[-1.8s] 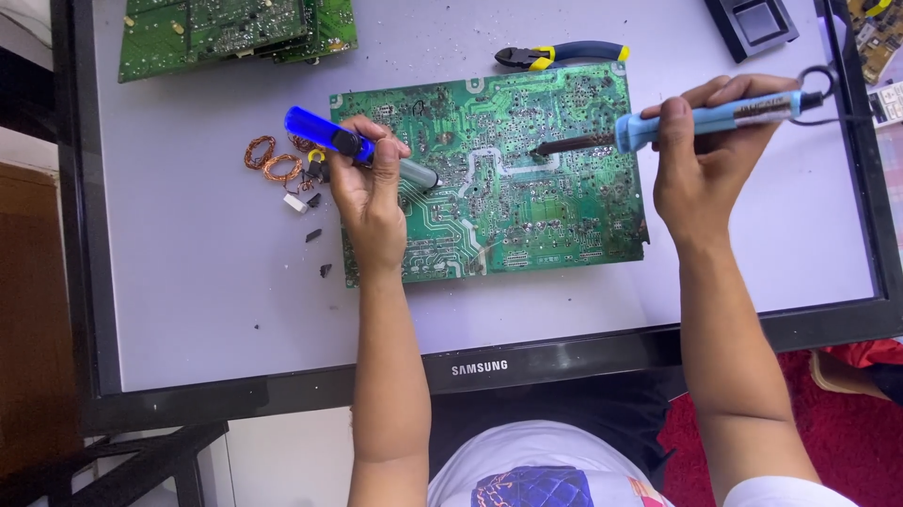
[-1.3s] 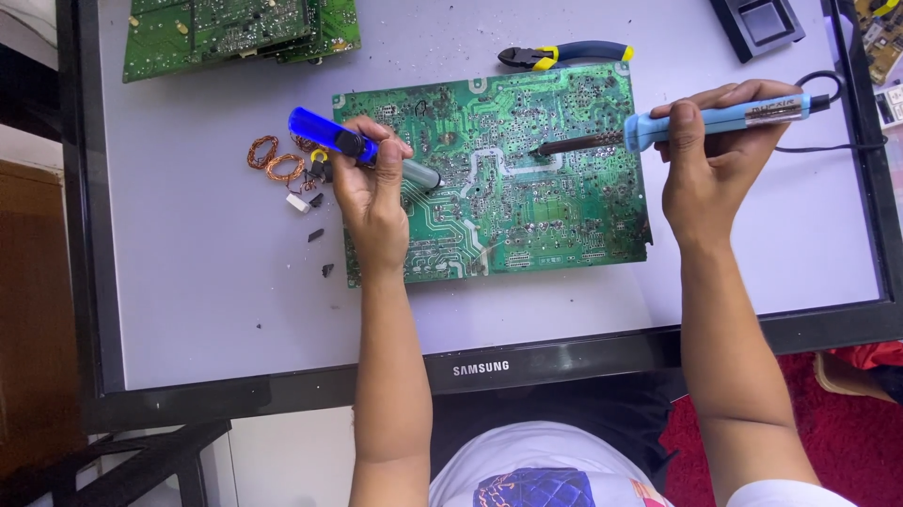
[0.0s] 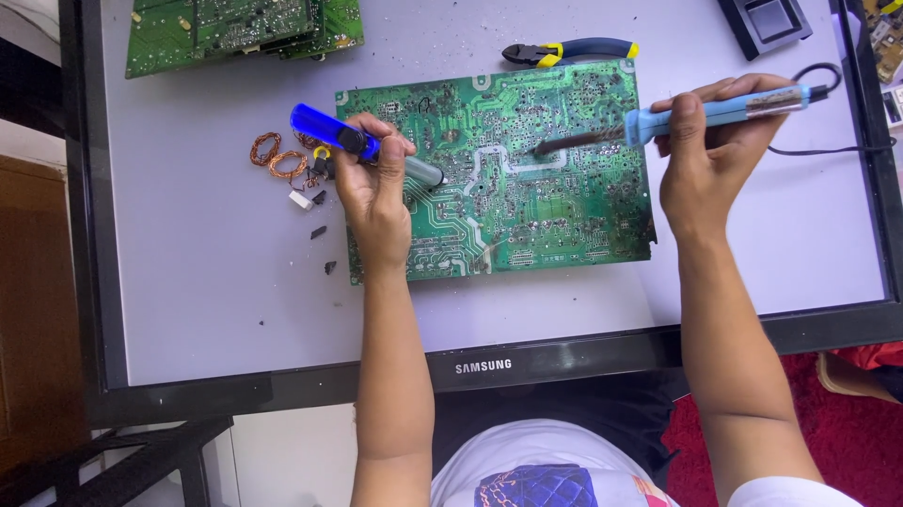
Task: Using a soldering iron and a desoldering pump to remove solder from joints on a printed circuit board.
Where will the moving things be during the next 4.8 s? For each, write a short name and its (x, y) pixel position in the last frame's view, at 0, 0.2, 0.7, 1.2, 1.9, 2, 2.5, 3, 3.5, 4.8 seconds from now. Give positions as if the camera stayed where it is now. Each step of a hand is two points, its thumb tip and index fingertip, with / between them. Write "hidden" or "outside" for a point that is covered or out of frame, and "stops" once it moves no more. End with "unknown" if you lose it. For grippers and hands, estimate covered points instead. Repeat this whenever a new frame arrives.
light blue soldering iron: (663, 124) (668, 120) (665, 126) (656, 128) (633, 167) (635, 163) (642, 157) (647, 155) (666, 147) (633, 147)
right hand: (690, 92)/(727, 98) (700, 89)/(733, 96) (694, 93)/(727, 98) (682, 96)/(717, 103) (636, 157)/(691, 155) (643, 147)/(692, 151) (661, 137)/(706, 142) (666, 133)/(714, 140) (688, 121)/(739, 132) (639, 123)/(688, 129)

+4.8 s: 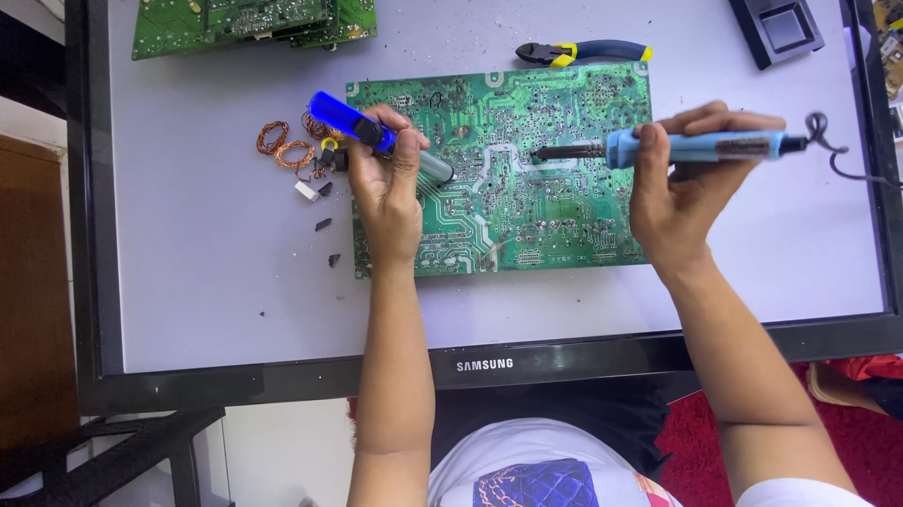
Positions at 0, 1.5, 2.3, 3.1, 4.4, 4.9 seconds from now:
light blue soldering iron: (652, 148) (597, 41) (618, 34) (598, 82) (665, 81) (671, 102)
right hand: (659, 124)/(709, 132) (600, 8)/(591, 37) outside/(622, 18) (570, 100)/(580, 85) (720, 26)/(737, 37) (733, 48)/(751, 59)

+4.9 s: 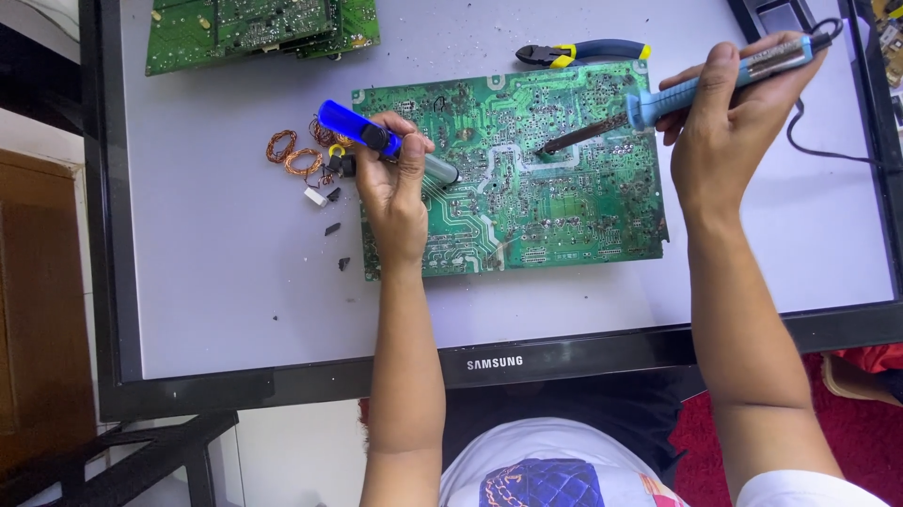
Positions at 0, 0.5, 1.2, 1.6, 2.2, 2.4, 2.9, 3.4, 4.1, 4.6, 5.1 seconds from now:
light blue soldering iron: (667, 100) (644, 152) (666, 138) (673, 121) (657, 125) (647, 148) (657, 146) (672, 115) (701, 110) (681, 105) (662, 73)
blue and gray desoldering pump: (389, 144) (394, 145) (403, 155) (403, 160) (403, 150) (405, 148) (399, 123) (493, 93) (542, 107) (429, 150) (458, 157)
left hand: (414, 138)/(408, 130) (418, 139)/(412, 132) (395, 164)/(420, 153) (381, 163)/(426, 169) (410, 146)/(431, 147) (423, 144)/(431, 142) (420, 119)/(421, 107) (514, 91)/(516, 80) (562, 121)/(565, 107) (401, 155)/(444, 163) (457, 153)/(473, 179)
right hand: (726, 45)/(744, 55) (685, 122)/(714, 132) (713, 102)/(736, 115) (743, 82)/(746, 91) (709, 86)/(729, 91) (675, 119)/(700, 129) (694, 116)/(714, 127) (735, 76)/(738, 74) (777, 65)/(774, 75) (747, 63)/(741, 76) (717, 17)/(715, 24)

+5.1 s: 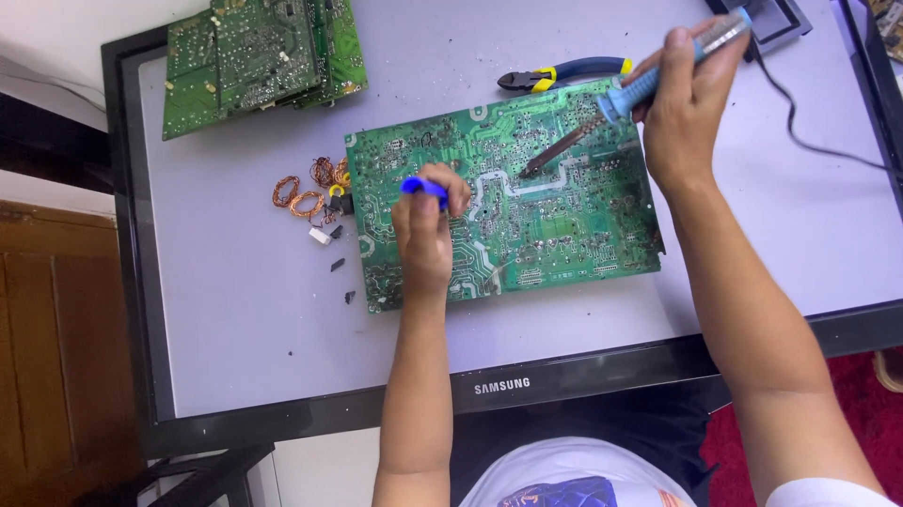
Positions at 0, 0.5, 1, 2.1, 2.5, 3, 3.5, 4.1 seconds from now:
light blue soldering iron: (636, 90) (559, 58) (592, 57) (600, 93) (615, 103) (625, 133) (632, 82) (632, 127)
blue and gray desoldering pump: (437, 194) (410, 184) (410, 187) (410, 186) (403, 185) stops
left hand: (434, 192)/(455, 213) (408, 185)/(435, 190) (398, 193)/(433, 188) (406, 187)/(432, 188) (393, 186)/(420, 185) (395, 184)/(422, 184) (390, 188)/(419, 186) (389, 189)/(418, 188)
right hand: (683, 33)/(683, 39) (553, 14)/(545, 50) (602, 36)/(590, 60) (604, 43)/(627, 39) (642, 49)/(669, 24) (657, 96)/(676, 97) (666, 26)/(678, 18) (677, 80)/(694, 81)

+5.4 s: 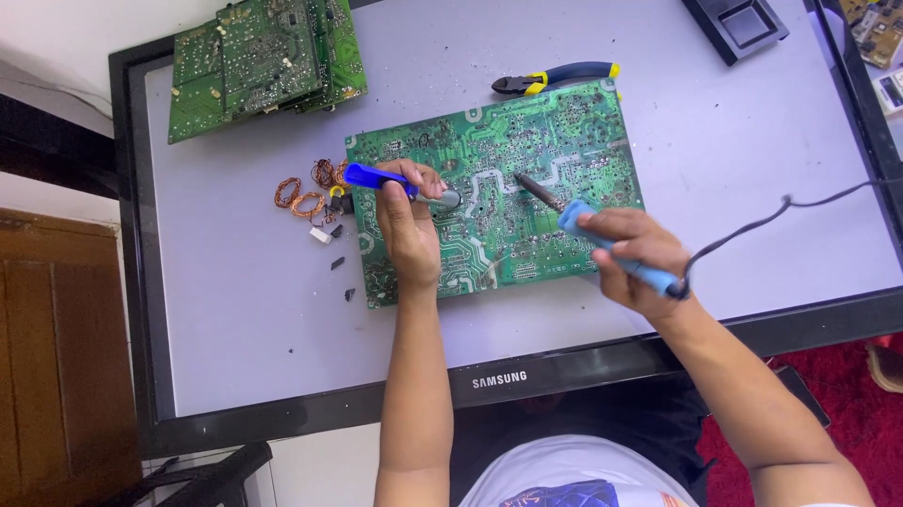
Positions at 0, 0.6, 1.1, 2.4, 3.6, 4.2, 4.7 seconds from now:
light blue soldering iron: (595, 232) (644, 161) (628, 169) (628, 179) (623, 169) (622, 166) (622, 161)
right hand: (591, 253)/(613, 255) (687, 151)/(700, 151) (666, 159)/(681, 156) (665, 170)/(683, 162) (659, 160)/(679, 153) (660, 155)/(676, 150) (662, 150)/(678, 145)

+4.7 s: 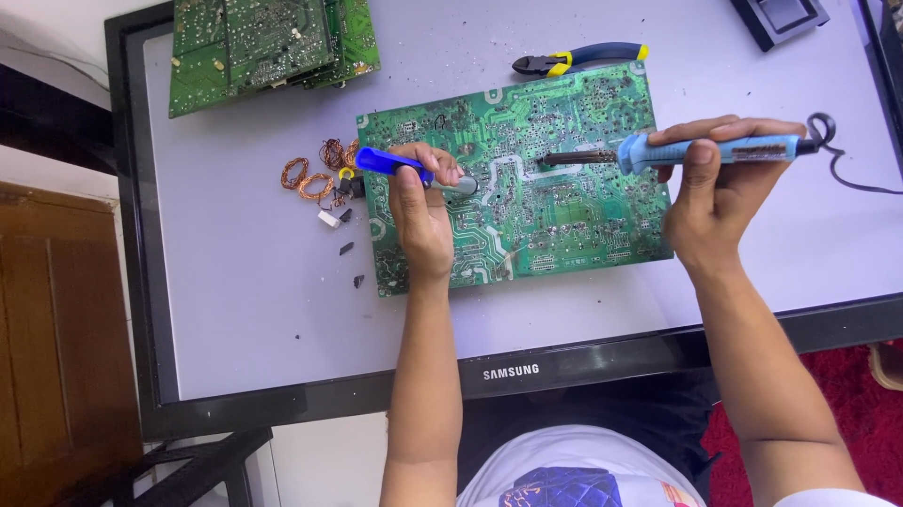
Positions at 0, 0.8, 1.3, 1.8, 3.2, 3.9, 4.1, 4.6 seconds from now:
light blue soldering iron: (660, 152) (576, 22) (583, 24) (590, 27) (666, 150) (670, 180) (674, 173) (676, 149)
right hand: (707, 141)/(722, 136) (586, 8)/(568, 28) unknown

